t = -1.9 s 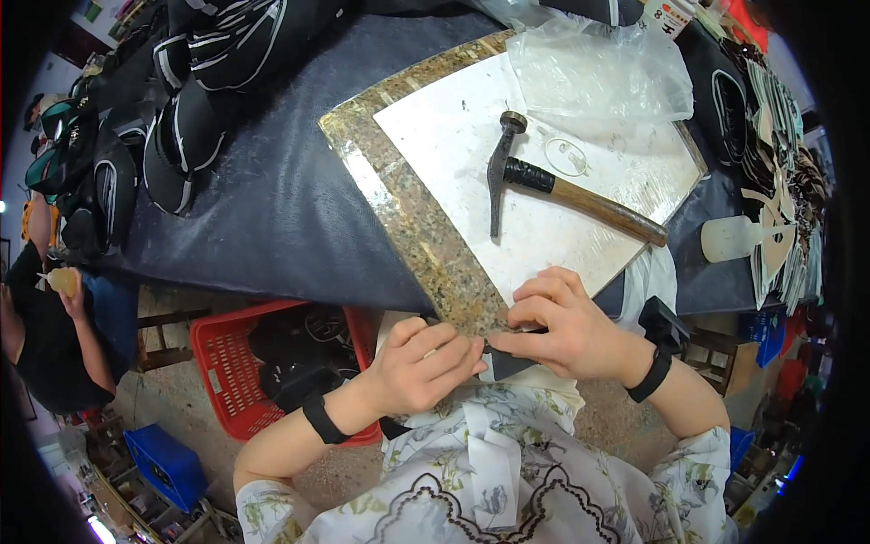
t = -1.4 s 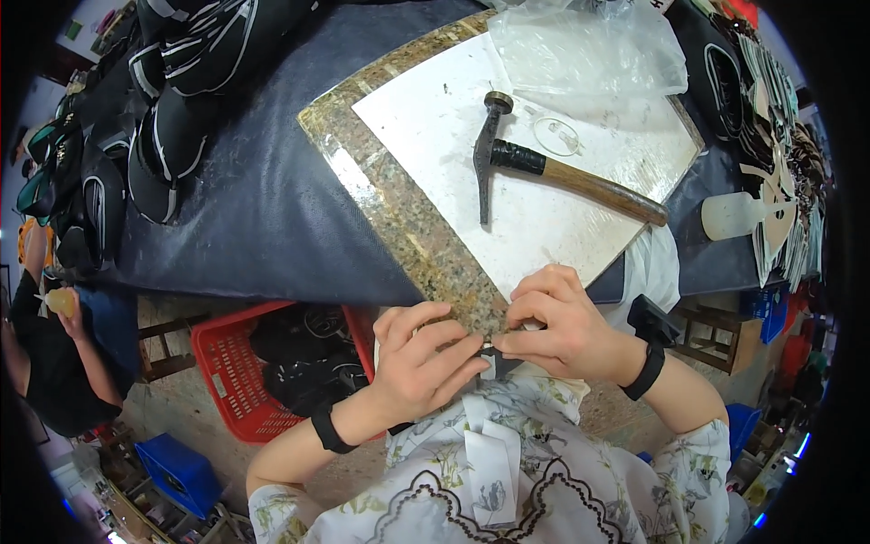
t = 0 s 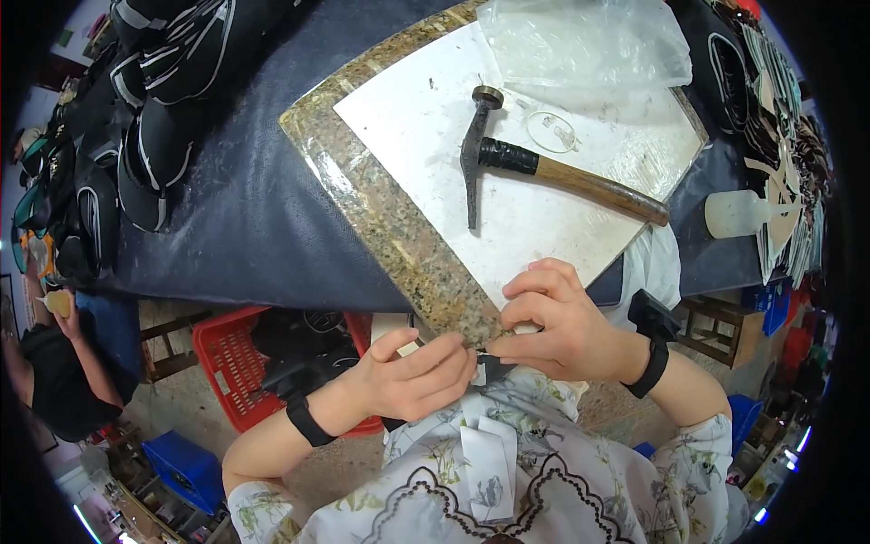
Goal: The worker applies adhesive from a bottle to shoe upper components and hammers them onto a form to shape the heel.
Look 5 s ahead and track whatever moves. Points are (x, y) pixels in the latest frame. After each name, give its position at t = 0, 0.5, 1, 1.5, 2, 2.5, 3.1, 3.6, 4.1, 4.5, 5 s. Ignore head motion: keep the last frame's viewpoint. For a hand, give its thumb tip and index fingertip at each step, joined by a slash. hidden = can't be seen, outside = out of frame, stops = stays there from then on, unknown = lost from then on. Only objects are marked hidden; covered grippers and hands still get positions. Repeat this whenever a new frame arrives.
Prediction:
right hand: (518, 355)/(510, 351) (541, 326)/(532, 320) (518, 356)/(518, 347) (512, 353)/(510, 342) (520, 364)/(514, 355) (528, 348)/(519, 348) (512, 357)/(515, 340) (516, 360)/(510, 350) (524, 356)/(518, 351) (519, 357)/(513, 349) (530, 371)/(516, 359)

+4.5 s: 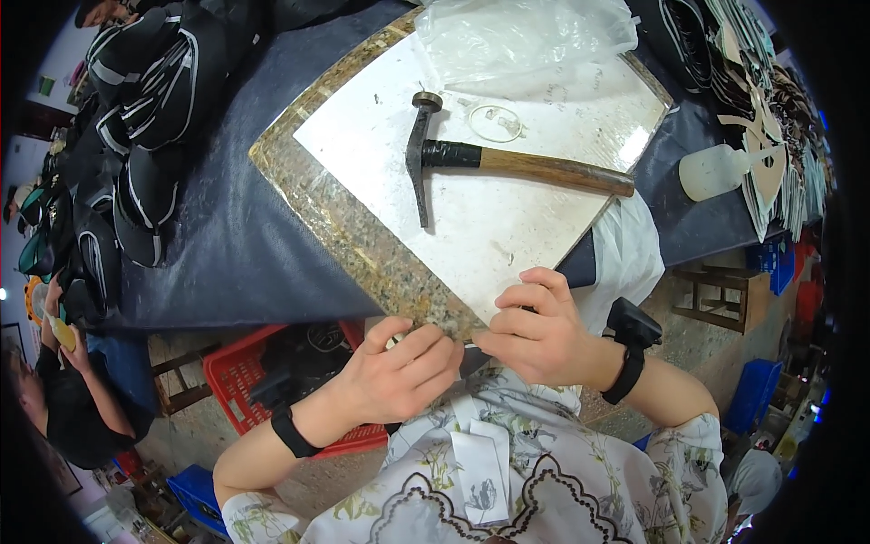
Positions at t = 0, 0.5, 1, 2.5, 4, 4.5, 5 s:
hammer with wooden handle: (492, 159) (492, 159) (492, 159) (547, 343) (536, 343) (550, 355) (532, 344)
black shoe upper with grey trim: (474, 359) (473, 358) (477, 355) (466, 357) (445, 358) (466, 360) (461, 363)
left hand: (445, 369)/(450, 357) (447, 372)/(452, 360) (452, 372)/(453, 355) (452, 372)/(444, 361) (450, 367)/(435, 346) (447, 369)/(439, 361) (448, 369)/(439, 360)
right hand: (497, 348)/(489, 341) (511, 360)/(494, 350) (515, 337)/(486, 329) (534, 368)/(544, 344) (524, 365)/(535, 341) (532, 375)/(545, 354) (510, 367)/(527, 342)

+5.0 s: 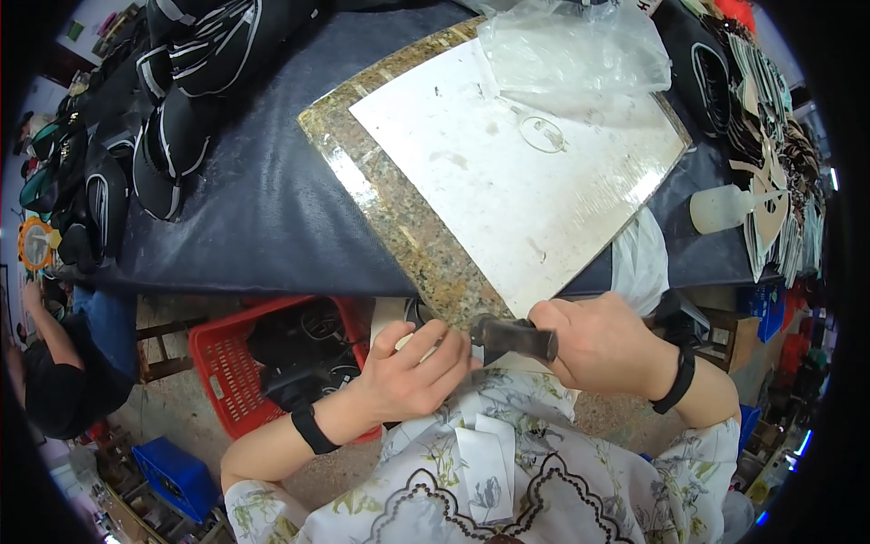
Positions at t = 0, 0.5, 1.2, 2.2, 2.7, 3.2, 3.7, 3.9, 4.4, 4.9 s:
hammer with wooden handle: (555, 339) (560, 338) (527, 166) (527, 166) (527, 166) (527, 166) (527, 166) (527, 166) (527, 166) (576, 335)
black shoe upper with grey trim: (481, 354) (481, 351) (493, 354) (482, 342) (488, 352) (491, 354) (491, 354) (491, 354) (501, 349) (495, 352)
left hand: (467, 359)/(461, 348) (467, 359)/(465, 346) (476, 349)/(474, 325) (444, 347)/(461, 317) (445, 366)/(465, 332) (450, 371)/(473, 335) (454, 372)/(477, 336) stops
right hand: (531, 360)/(551, 336) (542, 349)/(558, 328) (500, 344)/(504, 316) (523, 334)/(509, 322) (518, 338)/(501, 332) (524, 340)/(506, 334) (530, 343)/(519, 336) (530, 352)/(524, 345) (529, 182)/(512, 151) (569, 352)/(581, 332)

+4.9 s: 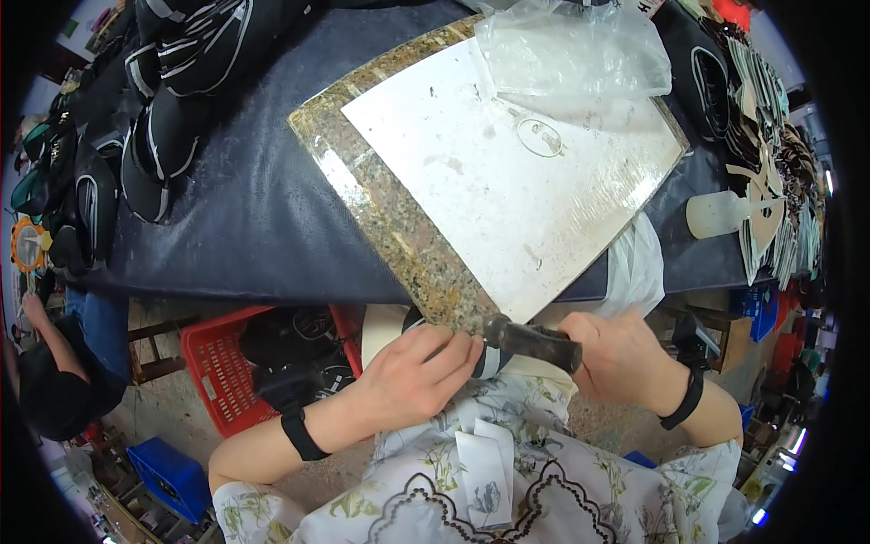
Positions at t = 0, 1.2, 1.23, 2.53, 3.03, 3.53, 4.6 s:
hammer with wooden handle: (571, 343) (559, 356) (561, 357) (563, 255) (544, 184) stops
black shoe upper with grey trim: (489, 359) (474, 360) (473, 361) (473, 355) (282, 272) (459, 337) (462, 316)
left hand: (448, 372)/(478, 341) (440, 372)/(454, 349) (442, 370)/(456, 350) (446, 351)/(419, 323) (275, 309)/(253, 271) (402, 257)/(401, 221) (395, 254)/(417, 205)
right hand: (563, 359)/(576, 339) (547, 380)/(573, 353) (546, 379)/(573, 352) (538, 281)/(556, 260) (482, 233)/(465, 174) (441, 251)/(428, 251) (473, 212)/(463, 220)

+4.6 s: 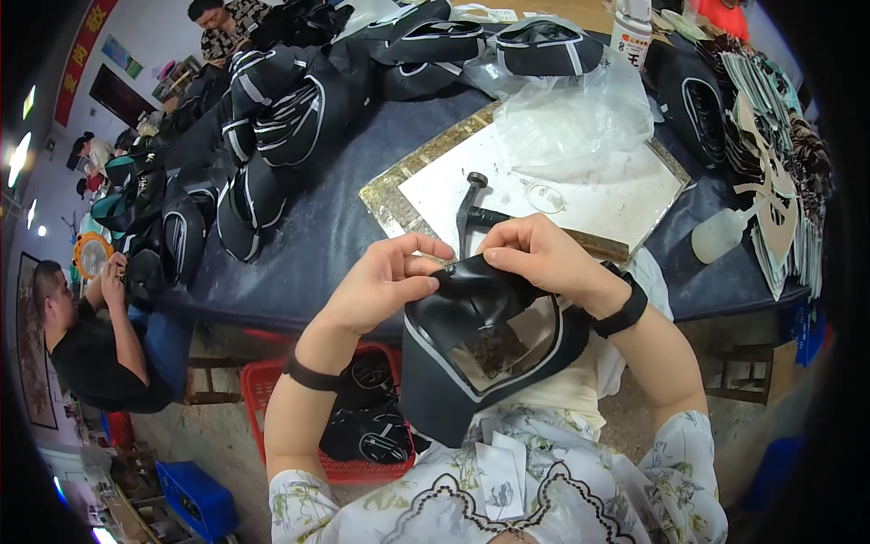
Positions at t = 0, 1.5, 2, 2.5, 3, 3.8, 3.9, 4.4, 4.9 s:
black shoe upper with grey trim: (483, 333) (488, 318) (448, 318) (448, 262) (456, 254) (451, 269) (450, 268) (458, 255) (457, 252)
left hand: (434, 287)/(450, 253) (440, 268)/(452, 235) (433, 229)/(454, 219) (444, 273)/(455, 273) (452, 263)/(449, 276) (445, 241)/(430, 272) (444, 242)/(435, 268) (451, 253)/(457, 266) (450, 267)/(455, 274)
right hand: (487, 256)/(482, 263) (488, 257)/(484, 254) (474, 215)/(450, 227) (472, 246)/(470, 242) (473, 249)/(477, 242) (466, 251)/(470, 250) (468, 249)/(471, 248) (472, 241)/(480, 237) (474, 245)/(480, 245)

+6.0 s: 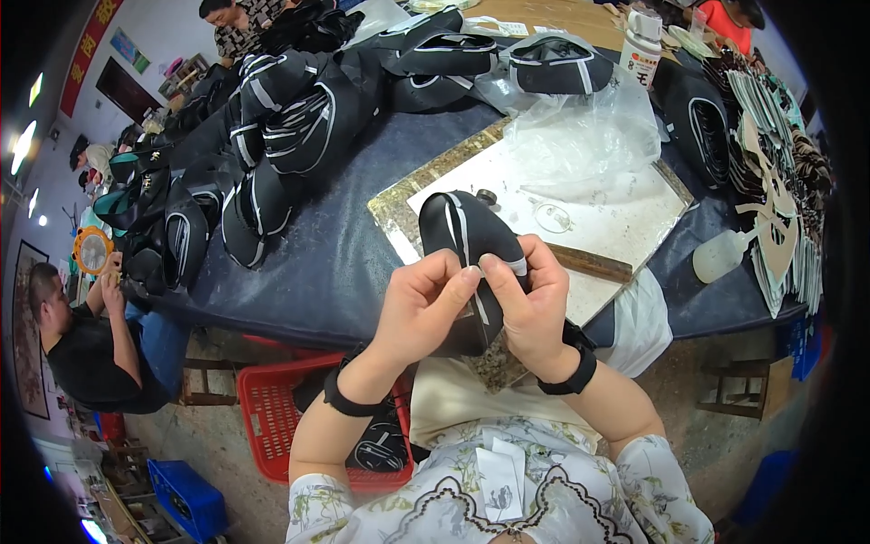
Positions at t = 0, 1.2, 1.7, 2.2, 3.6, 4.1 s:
black shoe upper with grey trim: (466, 267) (467, 267) (466, 260) (472, 365) (514, 371) (484, 416)
left hand: (466, 266)/(464, 295) (442, 278)/(456, 303) (449, 281)/(455, 293) (426, 320)/(432, 297) (457, 345)/(472, 332) (478, 418)/(470, 361)
right hand: (488, 257)/(493, 258) (490, 255)/(491, 258) (489, 255)/(492, 255) (460, 290)/(439, 313) (494, 369)/(468, 280) (479, 388)/(494, 369)

